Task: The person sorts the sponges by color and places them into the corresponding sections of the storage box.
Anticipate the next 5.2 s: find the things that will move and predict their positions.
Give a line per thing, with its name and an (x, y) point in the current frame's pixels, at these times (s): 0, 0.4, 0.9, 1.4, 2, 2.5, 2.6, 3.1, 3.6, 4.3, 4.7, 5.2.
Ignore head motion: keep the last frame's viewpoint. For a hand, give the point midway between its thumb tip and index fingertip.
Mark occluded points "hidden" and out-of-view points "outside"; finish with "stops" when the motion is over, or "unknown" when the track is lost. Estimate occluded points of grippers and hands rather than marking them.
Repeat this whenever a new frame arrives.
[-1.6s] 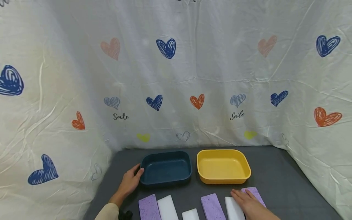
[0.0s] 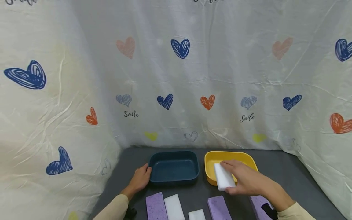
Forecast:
white sponge: (224, 177) (207, 164) (188, 156) (177, 157) (169, 164) (164, 170) stops
right hand: (210, 174) (195, 162) (176, 154) (165, 156) (157, 162) (153, 169) (153, 169) (154, 168) (156, 163) (169, 159) (177, 162) (186, 176)

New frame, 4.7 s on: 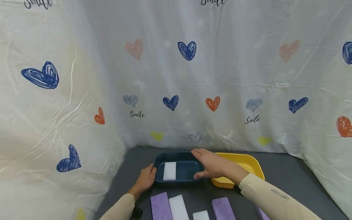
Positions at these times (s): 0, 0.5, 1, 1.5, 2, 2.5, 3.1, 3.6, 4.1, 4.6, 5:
white sponge: (201, 216) (201, 216) (201, 216) (201, 216) (197, 216) (197, 216) (199, 206) (194, 182) (191, 166) (188, 158) (187, 162)
right hand: (182, 162) (191, 176) (193, 193) (190, 209) (186, 215) (186, 216) (183, 204) (180, 178) (178, 163) (175, 156) (174, 159)

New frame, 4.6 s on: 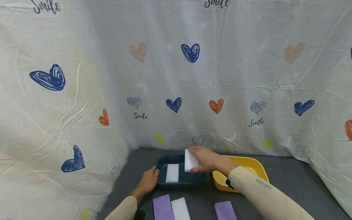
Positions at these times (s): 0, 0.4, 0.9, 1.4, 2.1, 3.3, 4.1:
white sponge: (191, 161) (190, 164) (189, 169) (188, 172) stops
right hand: (178, 158) (177, 161) (176, 166) (176, 169) (176, 170) (177, 169) (172, 187)

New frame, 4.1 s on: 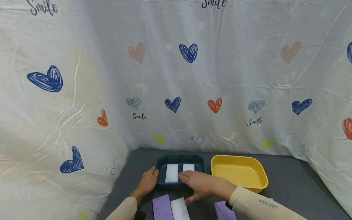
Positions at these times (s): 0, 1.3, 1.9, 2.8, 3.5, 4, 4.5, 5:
white sponge: (180, 210) (180, 211) (180, 212) (181, 201) (183, 175) (183, 166) stops
right hand: (171, 187) (167, 208) (167, 209) (169, 197) (170, 173) (171, 165) stops

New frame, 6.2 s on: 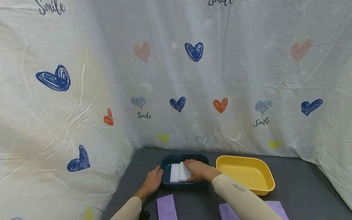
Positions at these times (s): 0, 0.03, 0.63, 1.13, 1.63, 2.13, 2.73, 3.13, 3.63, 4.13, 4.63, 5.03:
left hand: (154, 166) (154, 166) (155, 165) (152, 161) (149, 157) (154, 152) (166, 160) (169, 171) (170, 185) (168, 196) (163, 201) (163, 203)
right hand: (174, 169) (174, 169) (175, 168) (187, 158) (212, 151) (228, 153) (246, 160) (249, 162) (252, 163) stops

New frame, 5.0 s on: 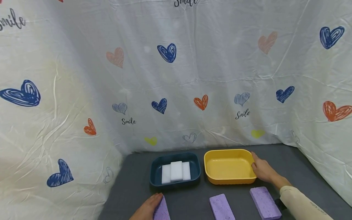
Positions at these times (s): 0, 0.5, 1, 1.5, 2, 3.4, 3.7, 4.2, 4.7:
purple sponge: (162, 210) (162, 210) (170, 207) (183, 191) (196, 173) (221, 165) (223, 167) (224, 170) (225, 170)
left hand: (155, 205) (156, 205) (165, 202) (178, 187) (190, 169) (212, 161) (214, 163) (214, 166) (215, 166)

